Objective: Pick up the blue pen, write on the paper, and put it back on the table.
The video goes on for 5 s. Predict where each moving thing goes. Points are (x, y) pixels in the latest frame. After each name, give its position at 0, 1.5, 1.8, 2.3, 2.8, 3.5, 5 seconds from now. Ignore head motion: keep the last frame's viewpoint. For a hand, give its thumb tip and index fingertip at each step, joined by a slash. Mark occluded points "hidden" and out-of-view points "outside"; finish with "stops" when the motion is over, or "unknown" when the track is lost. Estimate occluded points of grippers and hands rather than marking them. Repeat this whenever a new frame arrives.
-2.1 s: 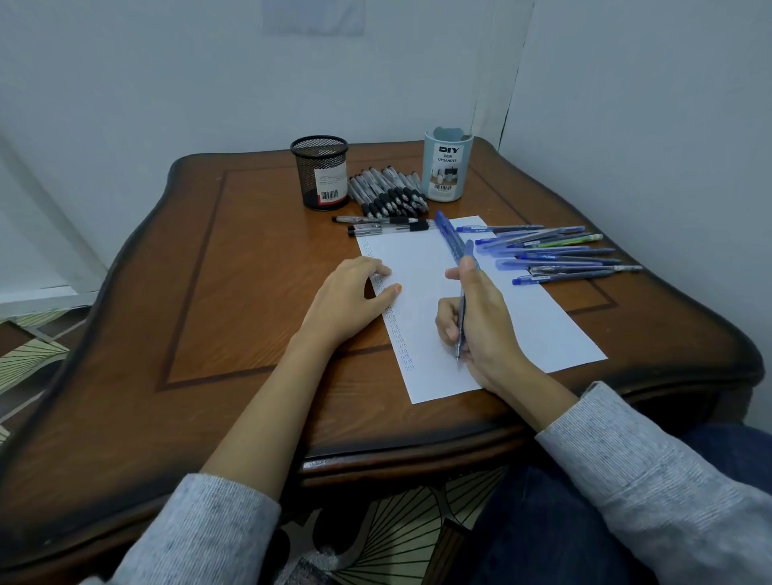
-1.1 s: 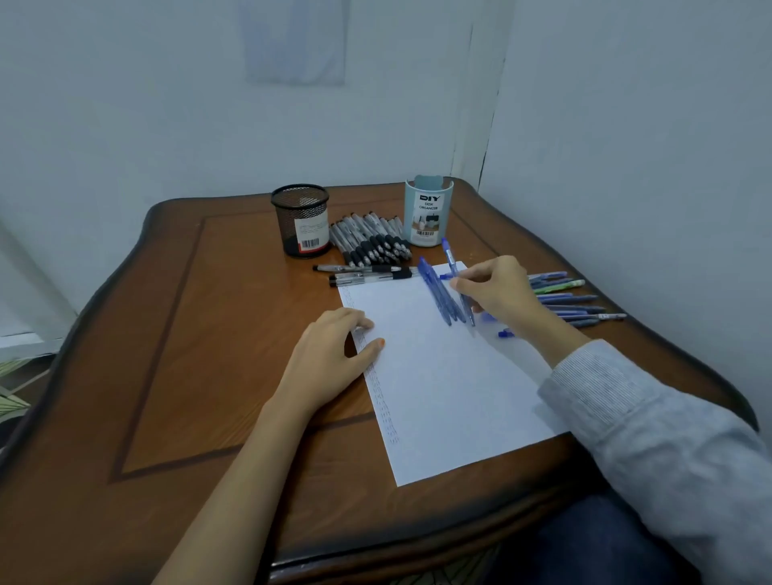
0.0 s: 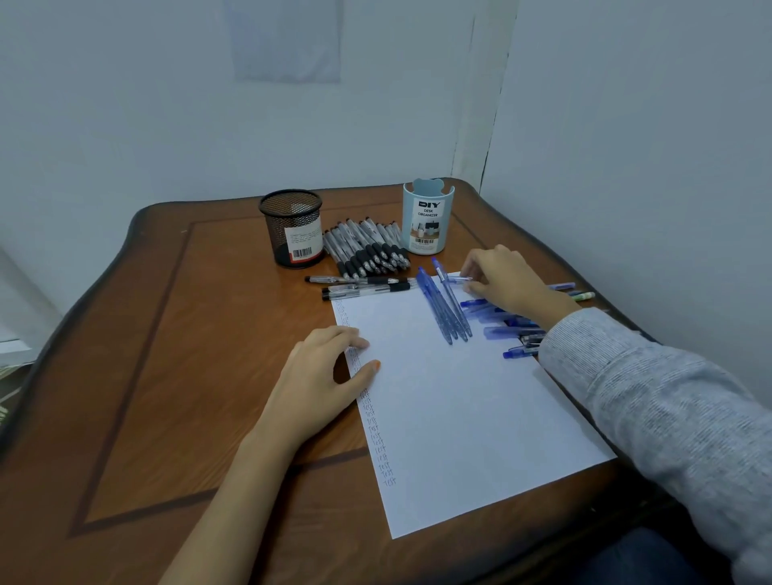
blue retractable pen: (482, 279) (467, 379) (446, 419) (442, 420) (446, 418) (446, 418) (429, 424)
right hand: (463, 281)/(461, 277) (392, 364)/(416, 405) (363, 410)/(417, 447) (399, 419)/(420, 453) (401, 420)/(421, 453) (401, 419)/(425, 454) (421, 365)/(411, 373)

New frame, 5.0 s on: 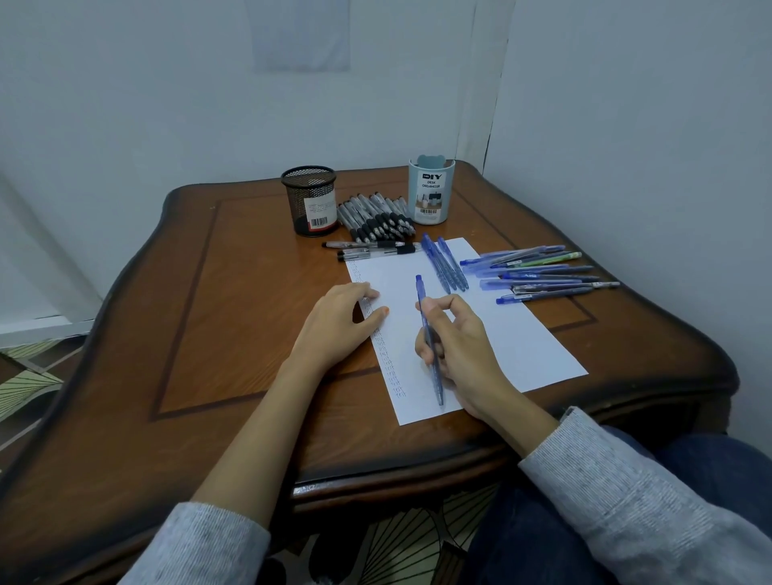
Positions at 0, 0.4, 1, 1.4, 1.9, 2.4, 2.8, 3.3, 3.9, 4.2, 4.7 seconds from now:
blue retractable pen: (429, 339) (446, 281) (452, 257) stops
blue retractable pen: (503, 256) (503, 256) (503, 256) (503, 256) (498, 256) (465, 191) (454, 207) (459, 269) (444, 333) stops
right hand: (423, 296)/(415, 307) (438, 262)/(433, 261) (441, 243)/(446, 243) (473, 229)/(471, 231) (469, 255)/(464, 251) (447, 180)/(444, 189) (435, 205)/(423, 200) (456, 222)/(404, 280) (388, 332)/(422, 360) (407, 349)/(424, 364) (407, 350)/(428, 365)

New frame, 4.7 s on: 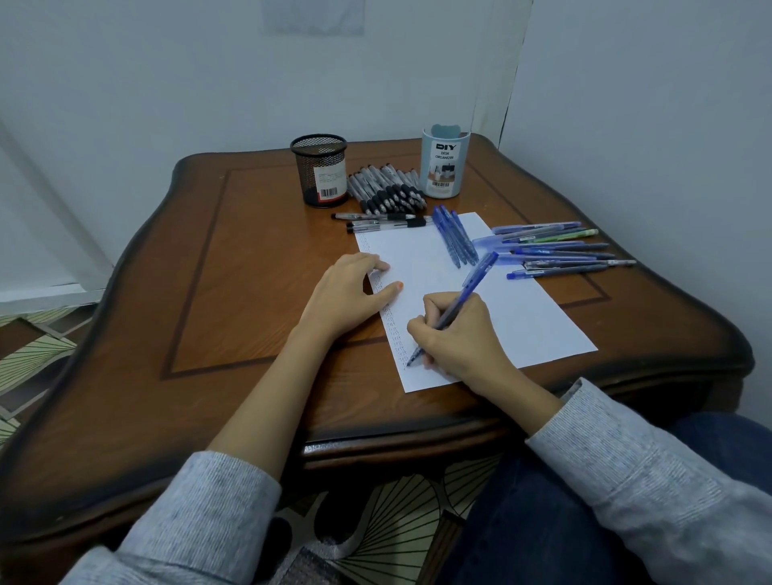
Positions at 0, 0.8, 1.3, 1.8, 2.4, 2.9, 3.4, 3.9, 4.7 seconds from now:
blue retractable pen: (454, 309) (455, 308) (467, 299) (458, 301) (458, 296) (474, 230) (469, 230) stops
clear-barrel blue stick pen: (528, 234) (528, 234) (528, 234) (528, 234) (528, 234) (525, 234) (523, 234) (521, 234) (488, 266)
right hand: (415, 320)/(435, 335) (418, 320)/(440, 334) (418, 294)/(442, 319) (461, 257)/(416, 282) (454, 266)/(418, 285) (463, 225)/(469, 225) (470, 219)/(471, 219) (489, 235)/(481, 229) (445, 260)/(443, 257)

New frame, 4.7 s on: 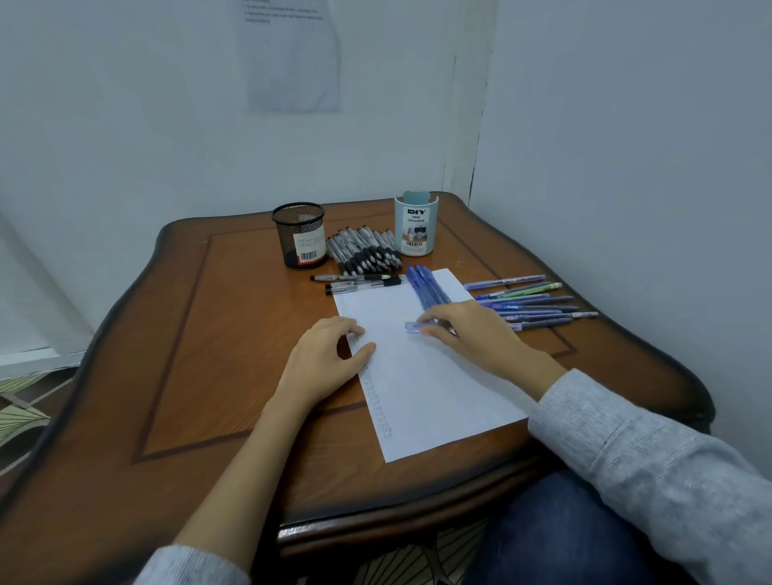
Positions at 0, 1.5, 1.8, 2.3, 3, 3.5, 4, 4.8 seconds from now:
clear-barrel blue stick pen: (458, 328) (440, 360) (420, 376) (422, 377) (424, 377) (428, 374) (463, 344) (495, 312)
left hand: (371, 343)/(365, 329) (370, 342)/(363, 331) (370, 342)/(362, 329) (371, 342)/(363, 329) (371, 342)/(363, 330) (371, 342)/(363, 330) (372, 342)/(365, 329) (428, 343)/(429, 325)
right hand: (419, 322)/(418, 317) (380, 342)/(403, 376) (364, 377)/(406, 406) (388, 389)/(407, 410) (393, 389)/(410, 409) (394, 387)/(413, 408) (435, 325)/(435, 352) (494, 298)/(483, 306)

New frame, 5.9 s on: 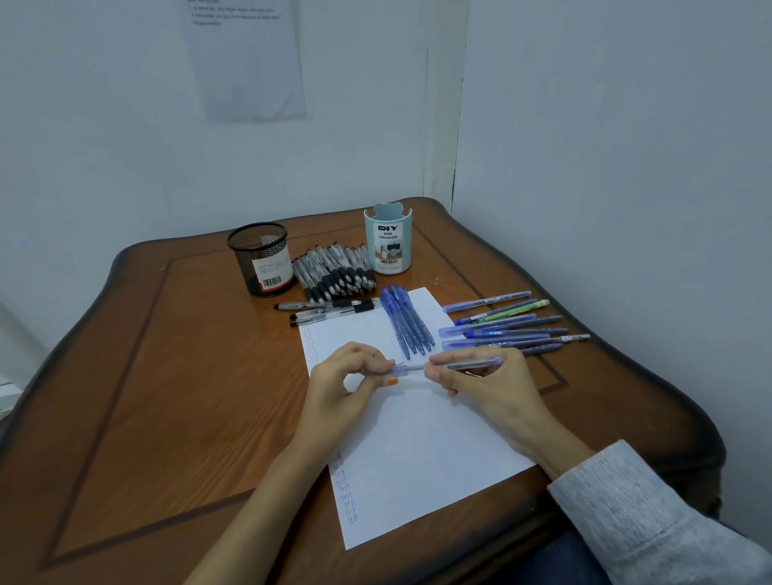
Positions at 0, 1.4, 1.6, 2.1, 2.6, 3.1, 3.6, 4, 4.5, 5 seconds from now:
clear-barrel blue stick pen: (452, 365) (424, 319) stops
translucent blue pen cap: (393, 369) (416, 297) stops
light blue stick pen: (487, 302) (487, 302) (478, 301) (436, 334) (454, 392) (491, 398) (398, 424) (427, 423) (398, 469) (385, 465)
translucent blue pen cap: (457, 308) (457, 308) (451, 304) (399, 335) (399, 379) (406, 383) stops
left hand: (388, 375)/(391, 372) (375, 361)/(365, 344) (376, 361)/(366, 344) (341, 350)/(347, 348) (332, 374)/(341, 362) (344, 399)/(342, 377) (345, 408)/(342, 387) (345, 440)/(345, 412) (337, 437)/(341, 418) (341, 439)/(340, 417)
right hand: (433, 368)/(432, 354) (459, 299)/(456, 291) (453, 302)/(451, 296) (401, 333)/(401, 325) (398, 381)/(395, 358) (467, 385)/(430, 360) (403, 413)/(380, 342) (370, 384)/(365, 382) (318, 446)/(366, 469) (351, 452)/(373, 487)

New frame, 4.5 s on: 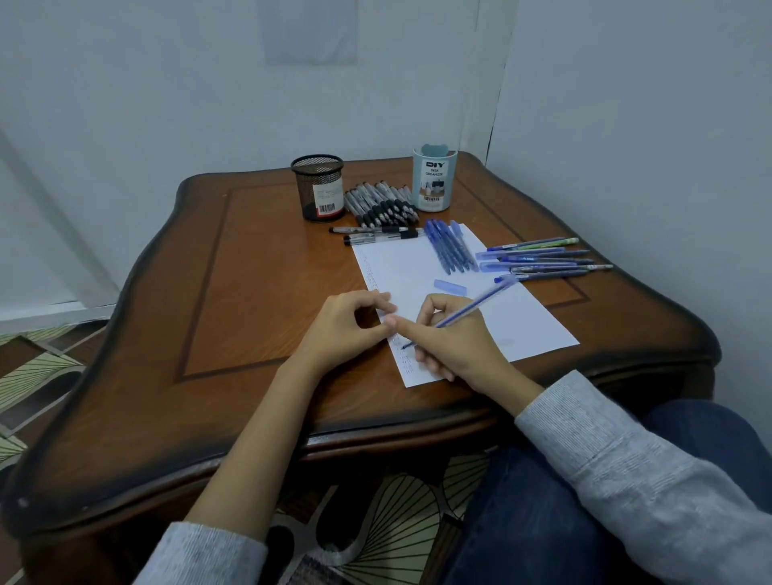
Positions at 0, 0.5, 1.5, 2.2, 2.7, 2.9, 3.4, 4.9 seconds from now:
light blue stick pen: (460, 312) (445, 320) (447, 321) (452, 315) (507, 261) (512, 264) (522, 264) (489, 243)
translucent blue pen cap: (450, 287) (450, 287) (450, 287) (450, 287) (450, 287) (450, 287) (449, 284) (470, 227)
left hand: (394, 320)/(396, 307) (397, 322)/(395, 307) (398, 323)/(395, 307) (398, 324)/(395, 307) (400, 316)/(395, 311) (421, 292)/(417, 282) (454, 282)/(450, 282) (433, 271)/(422, 249)
right hand: (388, 309)/(425, 331) (408, 327)/(428, 346) (410, 330)/(433, 345) (413, 321)/(434, 337) (501, 243)/(491, 259) (510, 248)/(499, 255) (520, 251)/(523, 251) (488, 244)/(496, 249)

